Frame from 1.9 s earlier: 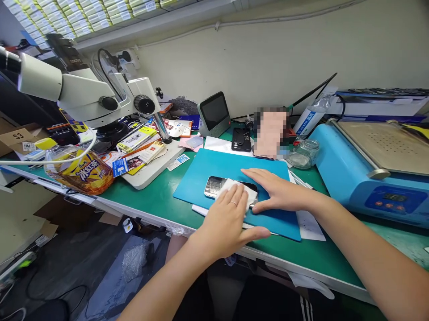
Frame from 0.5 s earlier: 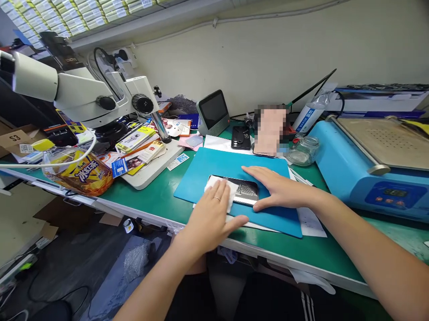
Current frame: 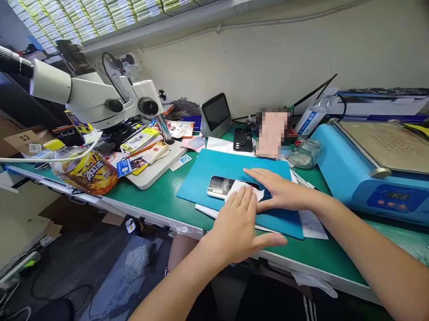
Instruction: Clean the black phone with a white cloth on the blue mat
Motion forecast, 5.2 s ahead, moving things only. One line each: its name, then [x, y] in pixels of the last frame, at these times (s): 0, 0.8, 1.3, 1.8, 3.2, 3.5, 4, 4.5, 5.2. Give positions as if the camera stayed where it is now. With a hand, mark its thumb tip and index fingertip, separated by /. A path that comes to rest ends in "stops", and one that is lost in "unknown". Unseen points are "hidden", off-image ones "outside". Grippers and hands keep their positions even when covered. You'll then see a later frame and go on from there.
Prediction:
white cloth: [245, 193] [240, 191] [242, 185] [217, 183] [219, 186] [240, 185] [219, 184] [233, 194] [241, 192]
left hand: [290, 241]/[256, 192] [280, 231]/[250, 191] [287, 218]/[251, 181] [247, 206]/[225, 179] [246, 212]/[227, 182] [280, 220]/[250, 183] [246, 208]/[228, 180] [275, 240]/[248, 194] [277, 239]/[251, 193]

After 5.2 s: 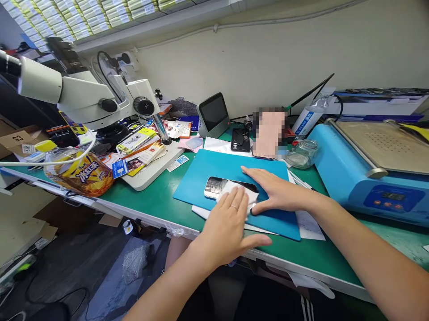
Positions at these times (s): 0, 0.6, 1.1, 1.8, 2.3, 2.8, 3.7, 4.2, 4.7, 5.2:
white cloth: [239, 193] [244, 192] [242, 188] [241, 188] [220, 185] [223, 190] [221, 185] [225, 193] [244, 191] [233, 185]
left hand: [274, 241]/[248, 194] [290, 241]/[259, 193] [280, 224]/[251, 186] [281, 223]/[252, 185] [249, 210]/[227, 179] [249, 221]/[231, 187] [248, 208]/[229, 180] [252, 230]/[235, 193] [288, 240]/[258, 192] [271, 214]/[244, 181]

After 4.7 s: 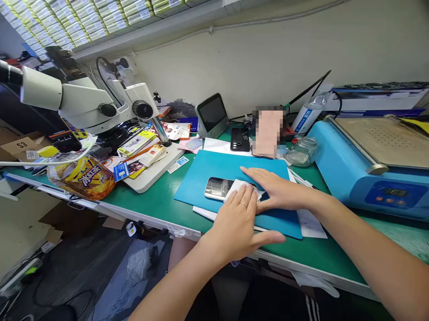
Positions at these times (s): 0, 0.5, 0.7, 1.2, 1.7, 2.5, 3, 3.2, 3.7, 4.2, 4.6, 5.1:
white cloth: [243, 191] [233, 185] [243, 191] [238, 186] [220, 185] [236, 187] [217, 184] [239, 187] [220, 185] [220, 187] [245, 189] [243, 188]
left hand: [288, 239]/[258, 191] [271, 213]/[244, 180] [289, 243]/[258, 193] [279, 219]/[249, 182] [251, 210]/[229, 180] [273, 222]/[246, 184] [240, 205]/[224, 180] [279, 220]/[250, 184] [247, 210]/[227, 181] [248, 216]/[231, 185] [292, 232]/[260, 189] [277, 222]/[256, 187]

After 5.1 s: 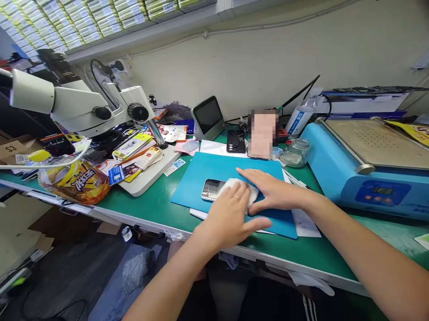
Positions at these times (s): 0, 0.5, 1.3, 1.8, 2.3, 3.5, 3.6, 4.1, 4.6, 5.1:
white cloth: [239, 189] [216, 189] [213, 192] [216, 187] [237, 190] [213, 185] [225, 187] [213, 186] [221, 188] [230, 191]
left hand: [272, 222]/[251, 188] [243, 216]/[225, 184] [249, 225]/[224, 187] [248, 212]/[225, 181] [286, 239]/[248, 188] [247, 208]/[222, 178] [266, 220]/[233, 182] [246, 212]/[222, 180] [251, 214]/[232, 183] [264, 228]/[240, 188]
right hand: [247, 211]/[234, 168] [247, 214]/[235, 168] [247, 214]/[237, 183] [247, 212]/[240, 186] [245, 211]/[233, 174] [246, 213]/[235, 169] stops

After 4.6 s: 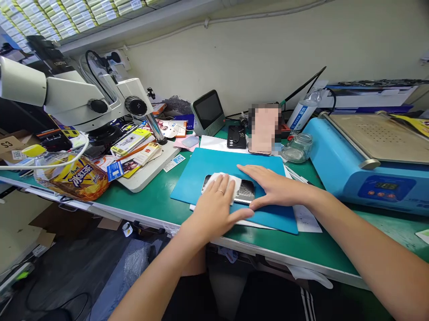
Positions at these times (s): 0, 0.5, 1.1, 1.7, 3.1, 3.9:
white cloth: [222, 184] [231, 186] [240, 185] [225, 180] [214, 182] [224, 181]
left hand: [252, 210]/[233, 179] [265, 224]/[241, 184] [285, 225]/[253, 182] [264, 207]/[235, 175] [244, 204]/[223, 176] [260, 206]/[235, 176]

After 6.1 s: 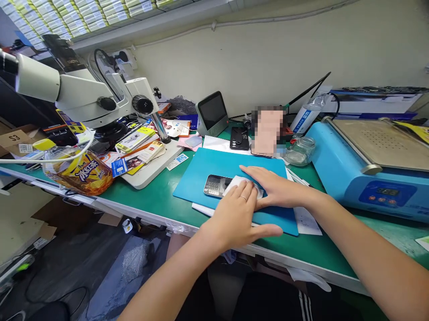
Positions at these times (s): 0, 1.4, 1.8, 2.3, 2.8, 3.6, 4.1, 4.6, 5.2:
white cloth: [243, 187] [236, 183] [218, 186] [240, 191] [228, 182] [242, 186] [219, 184] [243, 190] [238, 184]
left hand: [284, 229]/[257, 187] [272, 210]/[247, 179] [243, 214]/[227, 184] [282, 235]/[252, 191] [262, 205]/[239, 177] [279, 219]/[254, 184] [242, 209]/[227, 181] [282, 233]/[257, 191] [276, 213]/[249, 179]
right hand: [248, 208]/[238, 166] [247, 206]/[238, 166] [248, 210]/[239, 166] [249, 209]/[240, 180] [248, 208]/[239, 180] [249, 207]/[236, 170] [250, 209]/[237, 170] [249, 207]/[238, 169] [249, 208]/[238, 176]

